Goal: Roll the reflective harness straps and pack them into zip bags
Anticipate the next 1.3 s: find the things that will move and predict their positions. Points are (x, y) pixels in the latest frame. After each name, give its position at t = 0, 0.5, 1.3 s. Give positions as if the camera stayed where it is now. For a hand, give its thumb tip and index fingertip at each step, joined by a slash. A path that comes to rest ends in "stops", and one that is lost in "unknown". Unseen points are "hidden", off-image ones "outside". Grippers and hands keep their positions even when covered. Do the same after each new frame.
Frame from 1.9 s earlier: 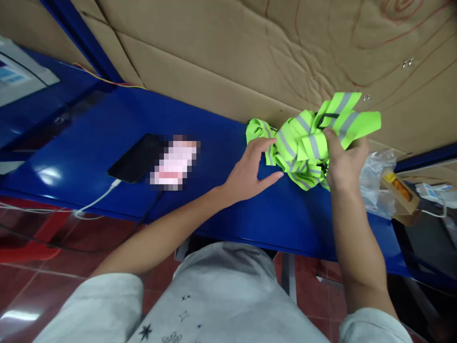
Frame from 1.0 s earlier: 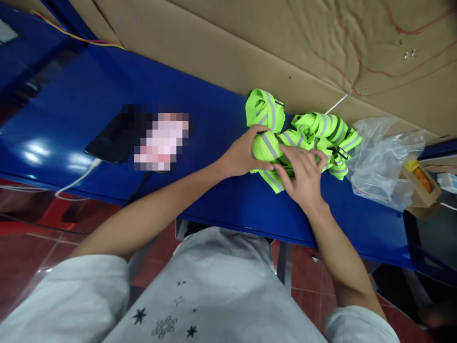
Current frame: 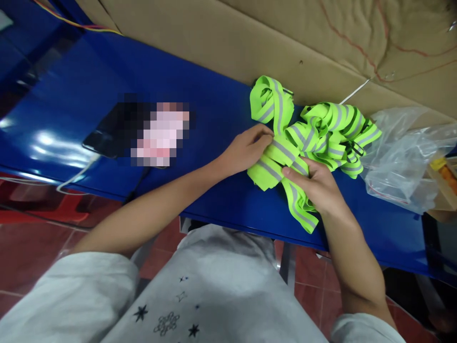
neon green reflective harness: (284, 167) (301, 166) (300, 161)
left hand: (273, 135)/(273, 141) (279, 160)/(278, 126) (282, 150)/(282, 141)
right hand: (280, 171)/(281, 166) (331, 152)/(327, 149) (314, 161)/(337, 126)

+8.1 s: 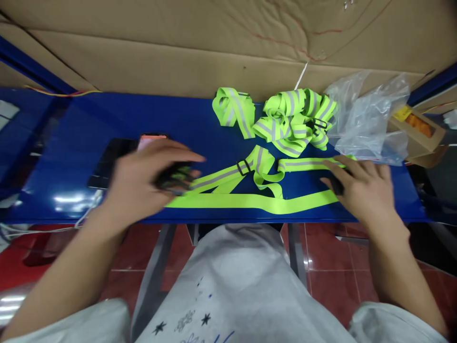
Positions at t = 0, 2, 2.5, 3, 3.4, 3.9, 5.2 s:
neon green reflective harness: (253, 179) hidden (256, 180) (256, 178) (263, 187) (259, 198) (255, 179)

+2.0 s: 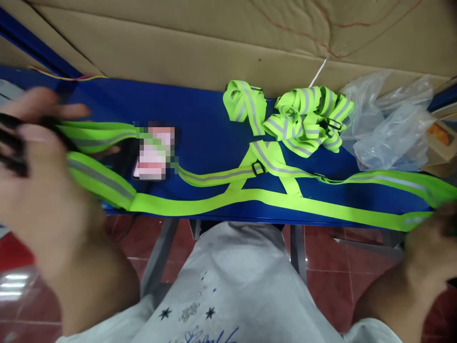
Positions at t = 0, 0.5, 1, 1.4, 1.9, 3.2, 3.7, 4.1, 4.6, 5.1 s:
neon green reflective harness: hidden (265, 179) (265, 177) (275, 187) (270, 199) (268, 179) (265, 164) (261, 162) (260, 155) (268, 153)

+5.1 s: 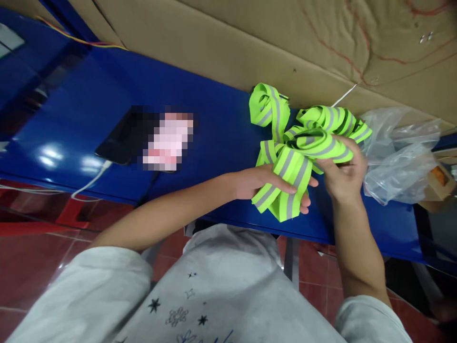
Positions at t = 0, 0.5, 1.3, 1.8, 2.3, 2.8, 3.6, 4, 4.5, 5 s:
neon green reflective harness: (296, 167) (286, 171) (305, 165) (287, 172) (298, 168) (304, 164) (287, 163) (287, 165) (288, 168) (297, 160)
left hand: (303, 189)/(319, 184) (301, 149)/(307, 179) (311, 186)/(320, 189) (303, 168)/(304, 164) (301, 181)/(303, 163) (306, 185)/(308, 186) (294, 180)/(303, 162) (307, 172)/(303, 160) (298, 185)/(303, 170) (309, 196)/(313, 172)
right hand: (313, 158)/(321, 139) (305, 180)/(295, 144) (308, 171)/(329, 144) (297, 181)/(289, 156) (293, 174)/(300, 153) (302, 167)/(320, 147) (318, 161)/(309, 136) (294, 186)/(296, 154) (292, 173)/(287, 161) (289, 162)/(300, 149)

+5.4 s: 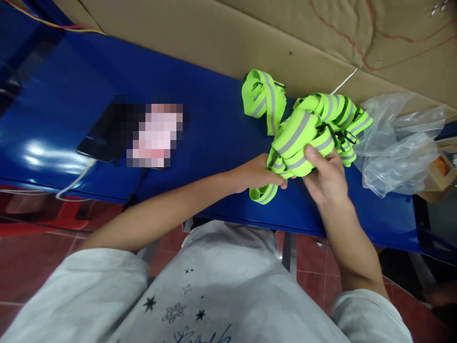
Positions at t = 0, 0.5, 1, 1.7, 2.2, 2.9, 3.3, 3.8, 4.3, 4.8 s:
neon green reflective harness: (298, 148) (297, 152) (286, 146) (293, 145) (296, 146) (293, 155) (300, 195) (290, 190) (288, 183) (292, 165)
clear plastic zip bag: (398, 164) (398, 164) (398, 164) (398, 164) (398, 164) (398, 164) (400, 161) (316, 127) (303, 122) (307, 86)
left hand: (284, 187)/(288, 186) (298, 176)/(301, 173) (293, 141)/(296, 143) (295, 167)/(292, 132) (304, 162)/(297, 115) (298, 172)/(295, 149) (295, 211)/(301, 179) (283, 205)/(294, 180) (291, 196)/(297, 163) (292, 179)/(291, 152)
right hand: (300, 149)/(294, 146) (294, 161)/(294, 142) (293, 163)/(279, 138) (308, 147)/(293, 139) (293, 158)/(298, 138) (363, 160)/(396, 141) (385, 165)/(389, 168) (295, 169)/(289, 165) (296, 177)/(289, 167) (314, 156)/(312, 142)

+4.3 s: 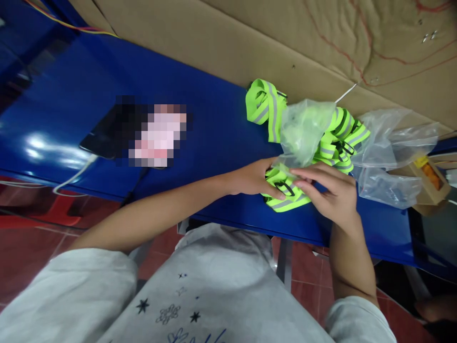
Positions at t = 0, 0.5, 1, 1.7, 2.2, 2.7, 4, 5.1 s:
neon green reflective harness: (287, 189) (292, 171) (286, 154) (294, 167) (276, 181) (269, 186) (292, 172) (297, 172)
clear plastic zip bag: (305, 131) (313, 98) (284, 86) (276, 93) (271, 119) (273, 126) (260, 114) (235, 157)
left hand: (290, 202)/(297, 170) (292, 186)/(292, 159) (291, 168)/(284, 143) (277, 138)/(277, 147) (274, 148)/(261, 154) (258, 155)/(249, 136) (264, 146)/(261, 144) (269, 194)/(295, 144)
right hand: (295, 183)/(289, 174) (314, 164)/(312, 151) (313, 161)/(305, 139) (295, 165)/(298, 152) (273, 194)/(276, 171) (268, 186)/(270, 172) (295, 164)/(299, 153) (297, 160)/(294, 154)

